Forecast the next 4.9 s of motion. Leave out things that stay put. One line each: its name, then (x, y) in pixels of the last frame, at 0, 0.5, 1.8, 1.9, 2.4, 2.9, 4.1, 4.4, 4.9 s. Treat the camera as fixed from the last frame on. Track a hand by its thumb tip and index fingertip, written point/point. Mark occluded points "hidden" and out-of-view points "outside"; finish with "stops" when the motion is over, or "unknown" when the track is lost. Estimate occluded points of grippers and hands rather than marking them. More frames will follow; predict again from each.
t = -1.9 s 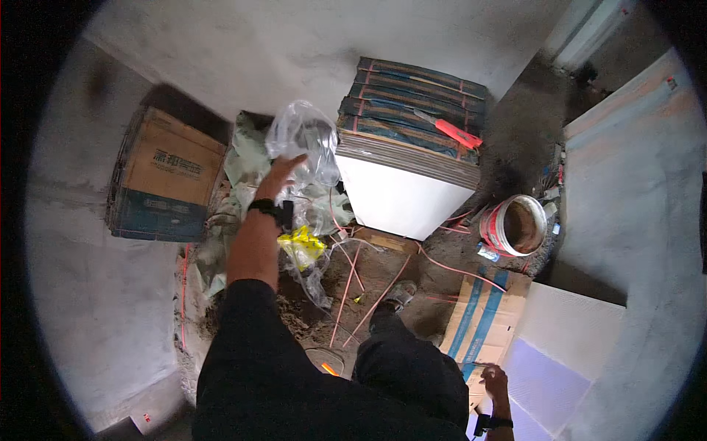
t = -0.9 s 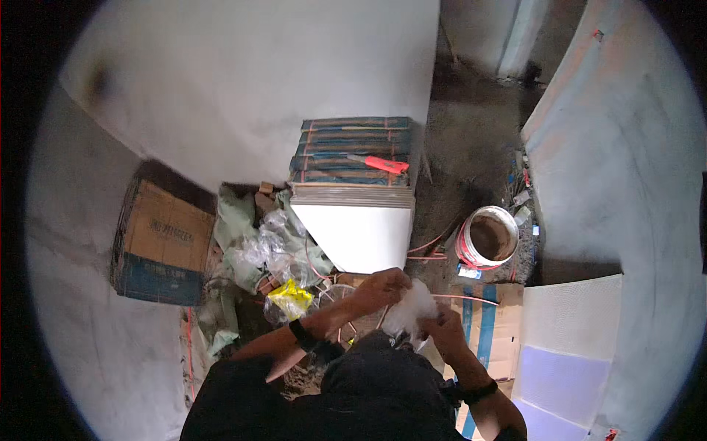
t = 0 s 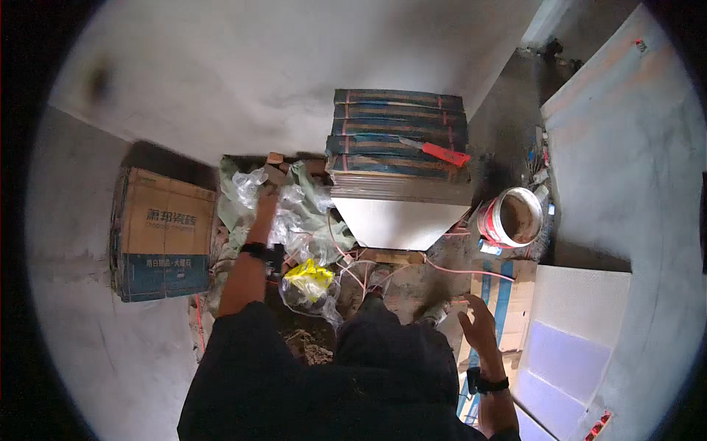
large white ceramic tile: (398, 224) (398, 223) (399, 265) (399, 267) (425, 297) (498, 356) (556, 390) (564, 380) (572, 375)
left hand: (279, 187)/(275, 187) (338, 193)/(339, 189) (331, 262)/(335, 262) (330, 267)/(335, 268) (346, 305)/(349, 311) (504, 333)/(498, 311) (569, 385)/(568, 381) (576, 373)/(575, 371) (581, 371)/(580, 369)
right hand: (461, 315)/(468, 299) (444, 317)/(450, 302) (399, 267)/(397, 268) (400, 273)/(398, 273) (441, 323)/(433, 318) (497, 374)/(488, 375) (525, 433)/(524, 432) (545, 421)/(545, 420) (556, 412)/(554, 411)

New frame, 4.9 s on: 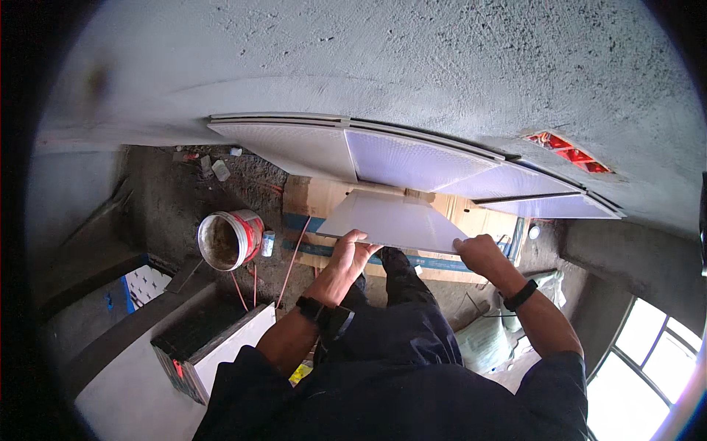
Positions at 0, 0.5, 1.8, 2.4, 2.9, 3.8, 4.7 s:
large white ceramic tile: (392, 220) (397, 208) (399, 201) (398, 198) (397, 196) (415, 183) (418, 171)
left hand: (367, 231)/(369, 222) (372, 217)/(374, 211) (376, 209)/(379, 200) (374, 207)/(378, 196) (373, 202)/(376, 195) (358, 159)/(352, 173) (358, 136)/(336, 151)
right hand: (465, 249)/(465, 248) (467, 237)/(466, 235) (469, 231)/(469, 231) (468, 229)/(467, 227) (468, 226)/(468, 225) (484, 202)/(494, 192) (482, 181)/(494, 173)

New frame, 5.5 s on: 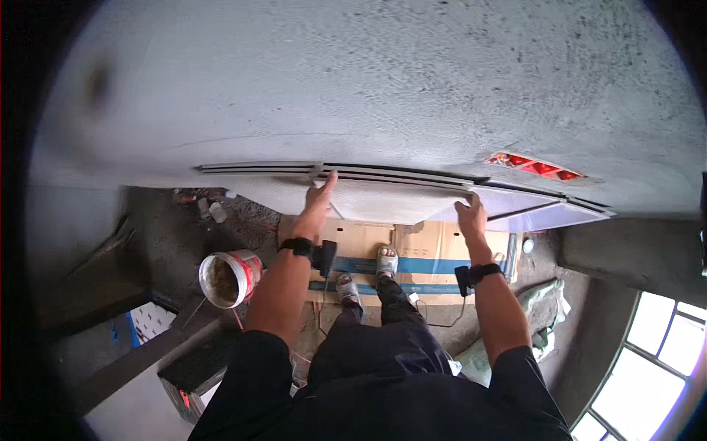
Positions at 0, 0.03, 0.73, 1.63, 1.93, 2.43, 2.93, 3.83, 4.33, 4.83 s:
left hand: (336, 173)/(323, 188) (336, 173)/(323, 187) (335, 171)/(319, 184) (334, 171)/(322, 184) (333, 172)/(323, 182) (337, 173)/(323, 184) (333, 171)/(321, 185) (330, 173)/(319, 184) (327, 176)/(316, 189) (268, 295)/(265, 286)
right hand: (461, 204)/(471, 194) (460, 203)/(470, 194) (461, 205)/(468, 195) (462, 206)/(471, 194) (463, 207)/(471, 195) (462, 208)/(472, 194) (463, 207)/(472, 194) (461, 207)/(471, 196) (467, 213)/(479, 200) (473, 288)/(480, 277)

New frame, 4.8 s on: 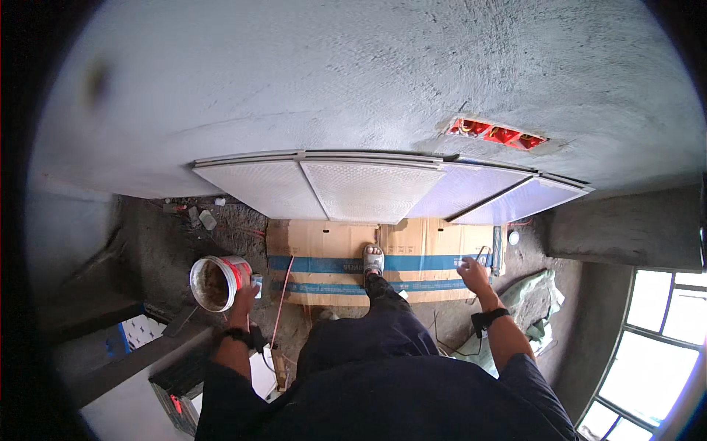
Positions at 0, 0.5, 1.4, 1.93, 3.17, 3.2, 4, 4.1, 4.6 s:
clear plastic film: hidden hidden (224, 412) (232, 399) outside outside outside (227, 436) (223, 432)
left hand: (257, 291)/(254, 283) (263, 379)/(258, 379) (224, 419)/(211, 418) (213, 377)/(217, 374) outside outside (203, 435)/(203, 425) (200, 435)/(200, 425) (214, 431)/(213, 421)
right hand: (458, 269)/(463, 259) (408, 331)/(410, 317) (409, 350)/(408, 339) (341, 397)/(337, 385) outside outside (229, 437)/(234, 432) (230, 431)/(233, 426) (230, 437)/(228, 433)

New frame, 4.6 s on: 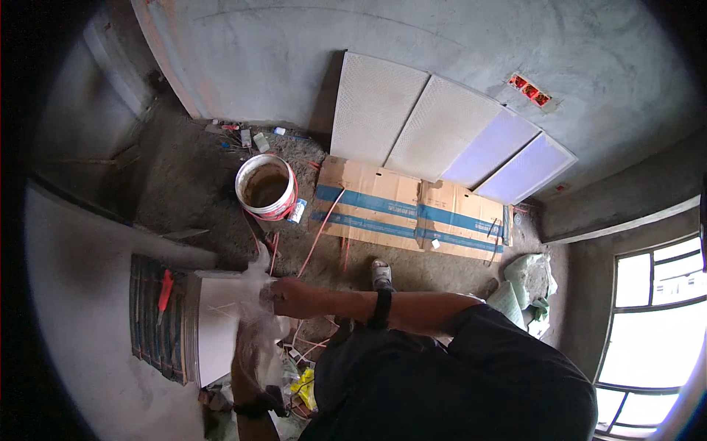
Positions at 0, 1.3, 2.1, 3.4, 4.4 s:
large white ceramic tile: (226, 323) (226, 323) (226, 323) (235, 312) (387, 233)
clear plastic film: (258, 312) (282, 326) hidden hidden hidden
left hand: (241, 309)/(242, 297) (277, 338)/(276, 330) (224, 350)/(199, 340) (271, 354)/(269, 354) (372, 238)/(360, 235)
right hand: (277, 310)/(274, 305) (304, 316)/(288, 305) (342, 303)/(327, 290) (360, 305)/(352, 296) (389, 271)/(384, 248)

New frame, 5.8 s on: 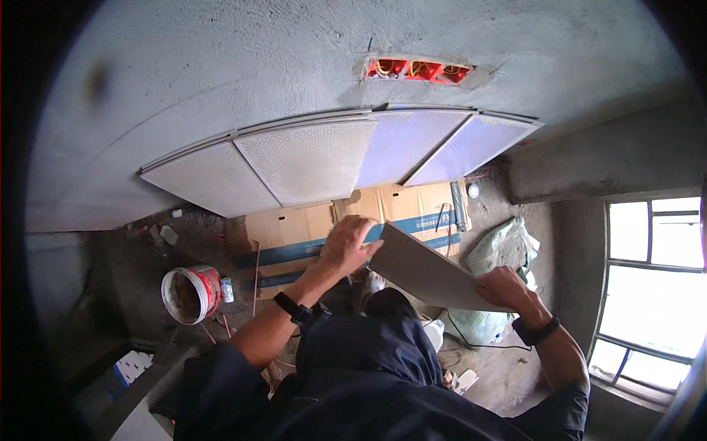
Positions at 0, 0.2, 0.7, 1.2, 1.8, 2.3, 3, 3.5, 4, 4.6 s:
large white ceramic tile: (309, 162) (309, 162) (309, 162) (309, 162) (309, 168) (304, 174) (310, 207) stops
large white ceramic tile: (425, 271) (437, 260) (435, 204) (418, 189) (421, 195) (424, 196) (427, 190) (414, 180) (409, 178) (401, 175)
left hand: (377, 243)/(372, 222) (393, 243)/(391, 206) (408, 217)/(409, 214) (403, 195)/(403, 195) (341, 143)/(334, 125) (330, 147)/(328, 128) (336, 215)/(337, 193) (342, 230)/(342, 207) stops
right hand: (483, 287)/(487, 289) (496, 278)/(501, 279) (484, 219)/(485, 218) (470, 195)/(470, 195) (472, 201)/(473, 202) (473, 200)/(474, 202) (455, 195)/(459, 192) (456, 178)/(458, 175) (451, 174)/(453, 171) (440, 173)/(442, 170)

